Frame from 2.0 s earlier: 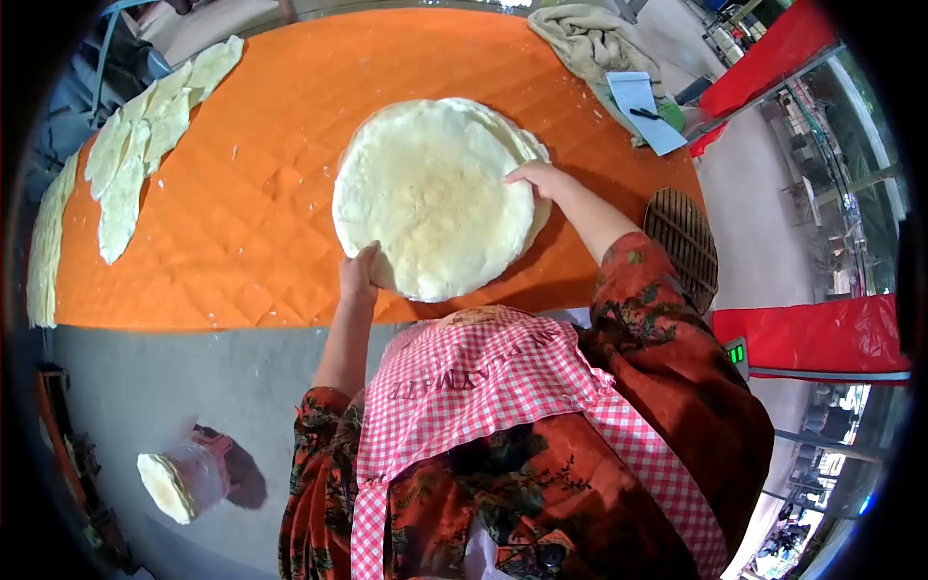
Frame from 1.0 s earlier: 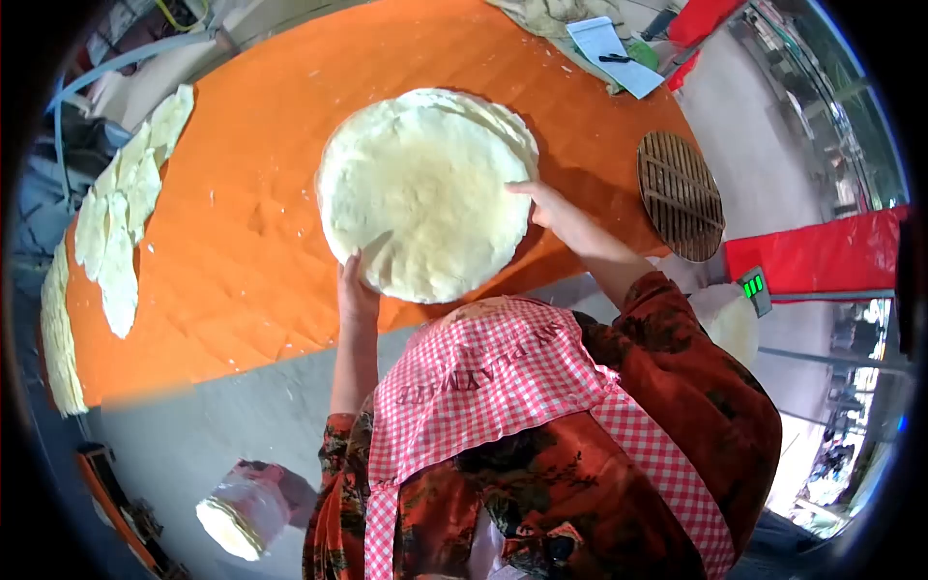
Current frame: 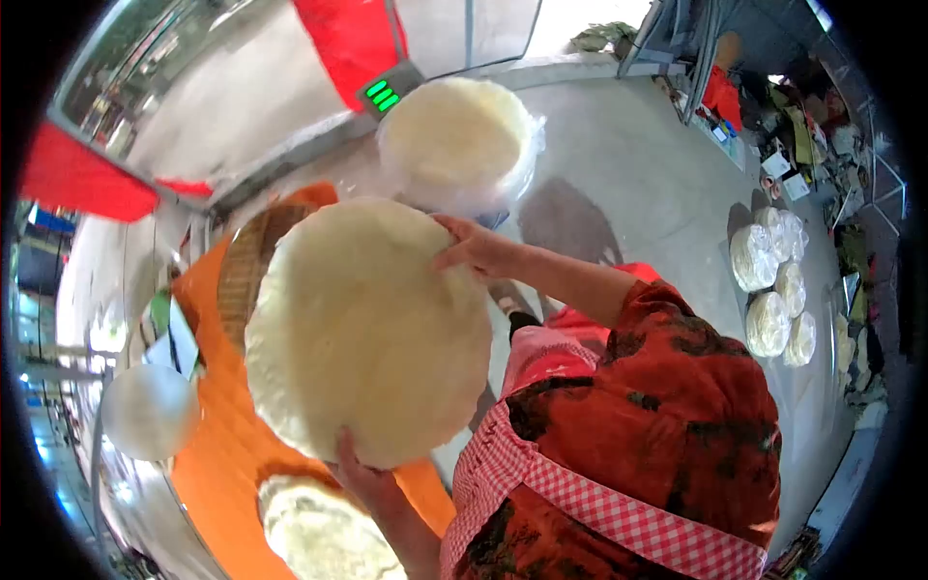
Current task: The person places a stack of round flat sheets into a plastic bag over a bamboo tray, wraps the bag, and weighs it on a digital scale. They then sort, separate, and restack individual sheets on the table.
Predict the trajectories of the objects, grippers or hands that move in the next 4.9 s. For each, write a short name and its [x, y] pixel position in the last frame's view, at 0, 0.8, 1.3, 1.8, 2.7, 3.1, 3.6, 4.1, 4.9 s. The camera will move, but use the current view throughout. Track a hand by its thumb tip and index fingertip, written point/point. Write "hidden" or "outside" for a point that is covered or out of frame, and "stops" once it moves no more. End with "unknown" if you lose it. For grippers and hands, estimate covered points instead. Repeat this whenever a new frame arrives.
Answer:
stack of round flat sheets: [368, 333] [458, 139] [462, 135] [454, 138] hidden hidden hidden hidden hidden
stack of round flat sheets: [328, 534] [328, 534] [328, 534] [328, 534] [328, 534] [334, 543] [335, 541] [333, 542] [339, 550]
left hand: [342, 435]/[325, 421] [433, 159]/[423, 162] [422, 164]/[418, 178] [424, 270]/[431, 270] [402, 571]/[395, 565] [363, 550]/[357, 548] [357, 540]/[357, 548] [351, 547]/[354, 551] [363, 541]/[358, 545]
right hand: [435, 270]/[413, 231] [510, 108]/[509, 102] [525, 117]/[518, 125] [531, 195]/[535, 202] [373, 546]/[365, 554] [348, 546]/[349, 553] [339, 534]/[339, 545] [336, 541]/[338, 542] [327, 542]/[331, 553]

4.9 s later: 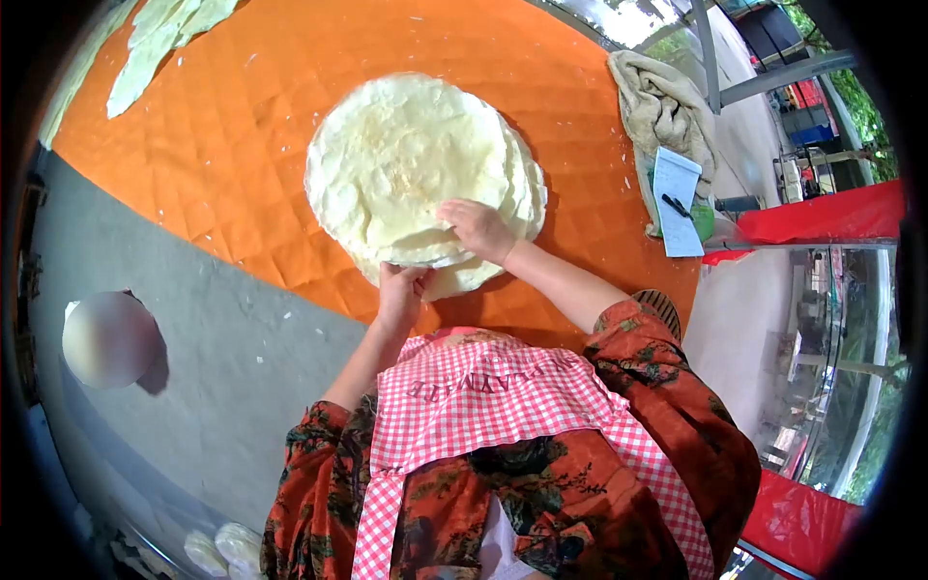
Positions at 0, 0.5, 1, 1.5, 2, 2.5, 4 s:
stack of round flat sheets: [410, 171] [416, 158] [423, 176] [422, 168] [426, 165] [419, 169] [433, 181]
left hand: [423, 268]/[420, 247] [411, 249]/[409, 241] [413, 259]/[417, 247] [419, 248]/[422, 235] [399, 276]/[385, 263] [391, 258]/[392, 246] [384, 293]/[368, 280]
right hand: [455, 222]/[440, 211] [458, 171]/[442, 171] [468, 228]/[463, 222] [456, 232]/[445, 216] [471, 226]/[464, 227] [444, 254]/[445, 226] [485, 249]/[468, 236]

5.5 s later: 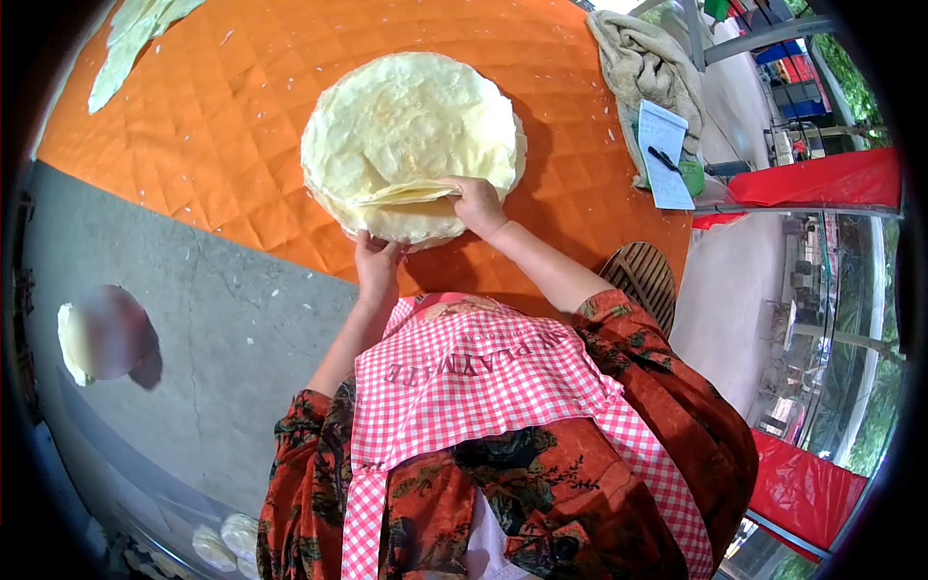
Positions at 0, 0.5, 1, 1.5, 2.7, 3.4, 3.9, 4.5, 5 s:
stack of round flat sheets: [412, 136] [411, 134] [410, 143] [414, 144] [413, 146] [414, 127] [411, 149] [428, 142] [424, 152]
left hand: [401, 236]/[386, 221] [403, 238]/[387, 218] [397, 236]/[385, 215] [400, 223]/[387, 209] [400, 240]/[397, 219] [399, 247]/[395, 226] [404, 243]/[400, 223] [378, 210]/[388, 205] [360, 231]/[365, 222]
right hand: [452, 195]/[438, 182] [453, 189]/[448, 173] [448, 204]/[434, 193] [436, 214]/[426, 193] [433, 239]/[428, 197] [456, 148]/[440, 149] [446, 233]/[430, 209] [459, 243]/[467, 208] [523, 142]/[505, 146]

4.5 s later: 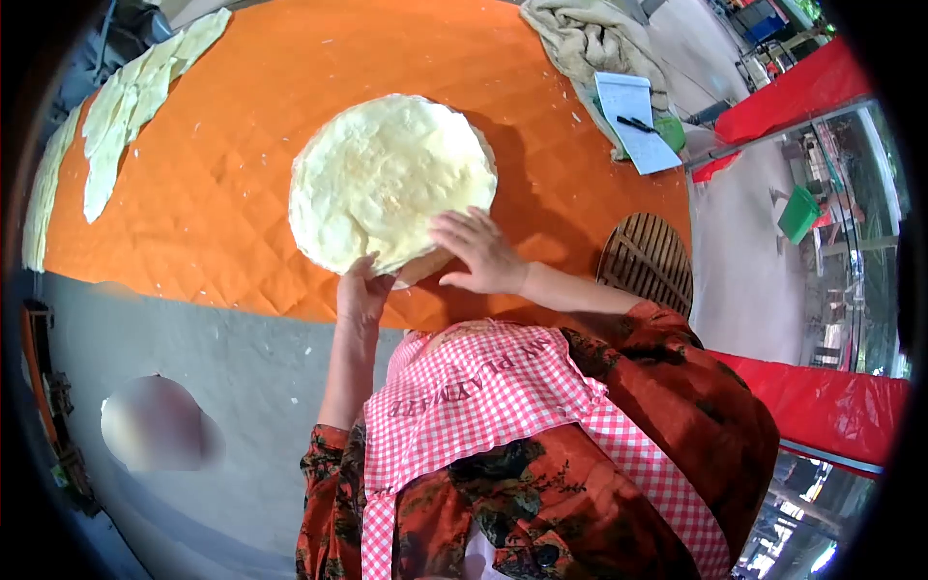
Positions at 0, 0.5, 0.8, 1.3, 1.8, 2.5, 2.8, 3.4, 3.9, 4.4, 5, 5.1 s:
stack of round flat sheets: [392, 181] [394, 191] [393, 191] [390, 190] [386, 180] [399, 214] [404, 215] [414, 227] [680, 428] [648, 461] stops
left hand: [367, 254]/[376, 247] [361, 277]/[364, 268] [368, 278]/[372, 270] [368, 271]/[367, 264] [328, 236]/[334, 229] [300, 257]/[326, 259] [327, 257]/[321, 260] [319, 243]/[329, 233] [669, 408]/[676, 389] [645, 438]/[647, 429] [656, 436]/[657, 417] [656, 439]/[656, 419]
right hand: [443, 266]/[439, 232] [480, 154]/[468, 162] [452, 140]/[455, 133] [447, 156]/[461, 146] [473, 186]/[464, 160] [478, 198]/[478, 189] [500, 197]/[489, 202] [487, 248]/[502, 212] [683, 485]/[700, 478] [639, 502]/[642, 501] [649, 507]/[639, 509] [649, 502]/[638, 506]

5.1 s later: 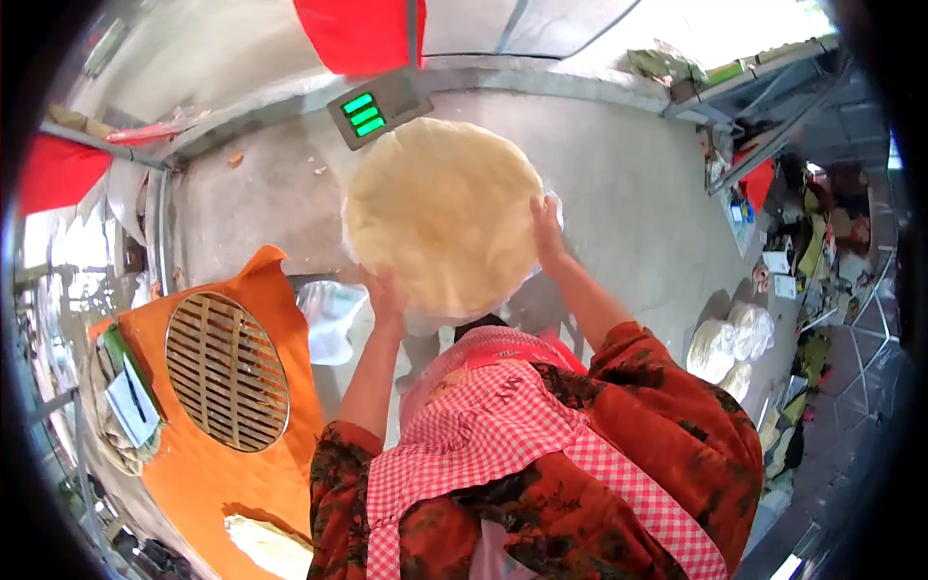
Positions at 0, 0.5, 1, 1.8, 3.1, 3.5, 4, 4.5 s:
stack of round flat sheets: [444, 216] [400, 234] [400, 234] hidden hidden hidden hidden hidden
stack of round flat sheets: [270, 547] [270, 547] [270, 547] [283, 578] [283, 575] [283, 542] [281, 548] [278, 573]
left hand: [388, 267]/[364, 261] [366, 424]/[366, 414] [343, 576]/[343, 572] [333, 574]/[333, 570] [326, 576]/[323, 570] [324, 570]/[326, 568] [313, 572]/[313, 571] [328, 570]/[327, 568]
right hand: [533, 201]/[547, 198] [407, 272]/[409, 241] [322, 565]/[310, 571] outside outside [275, 546]/[280, 551] [287, 547]/[283, 553] outside

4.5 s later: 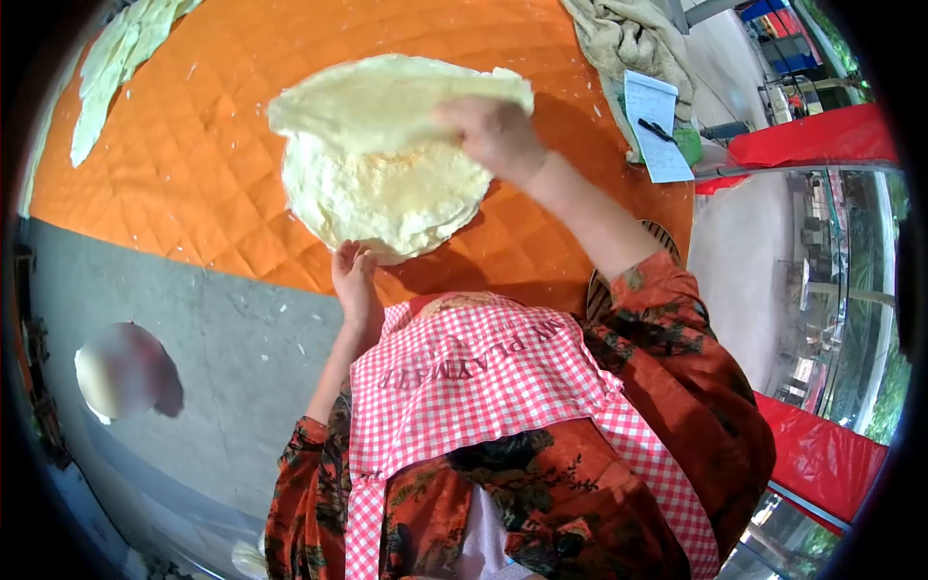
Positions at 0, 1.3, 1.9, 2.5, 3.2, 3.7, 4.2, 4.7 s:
stack of round flat sheets: [394, 142] [393, 142] [393, 146] [387, 156] [386, 150] [385, 154] [377, 120] [385, 151]
left hand: [363, 251]/[353, 238] [371, 226]/[365, 216] [374, 221]/[376, 208] [350, 265]/[344, 255] [360, 260]/[354, 247] [363, 250]/[370, 237] [360, 265]/[349, 249] [356, 266]/[352, 260]
right hand: [454, 128]/[436, 119] [440, 189]/[427, 175] [432, 207]/[418, 187] [425, 209]/[417, 210] [436, 196]/[416, 191] [408, 240]/[400, 213] [424, 103]/[407, 97] [424, 215]/[405, 209]

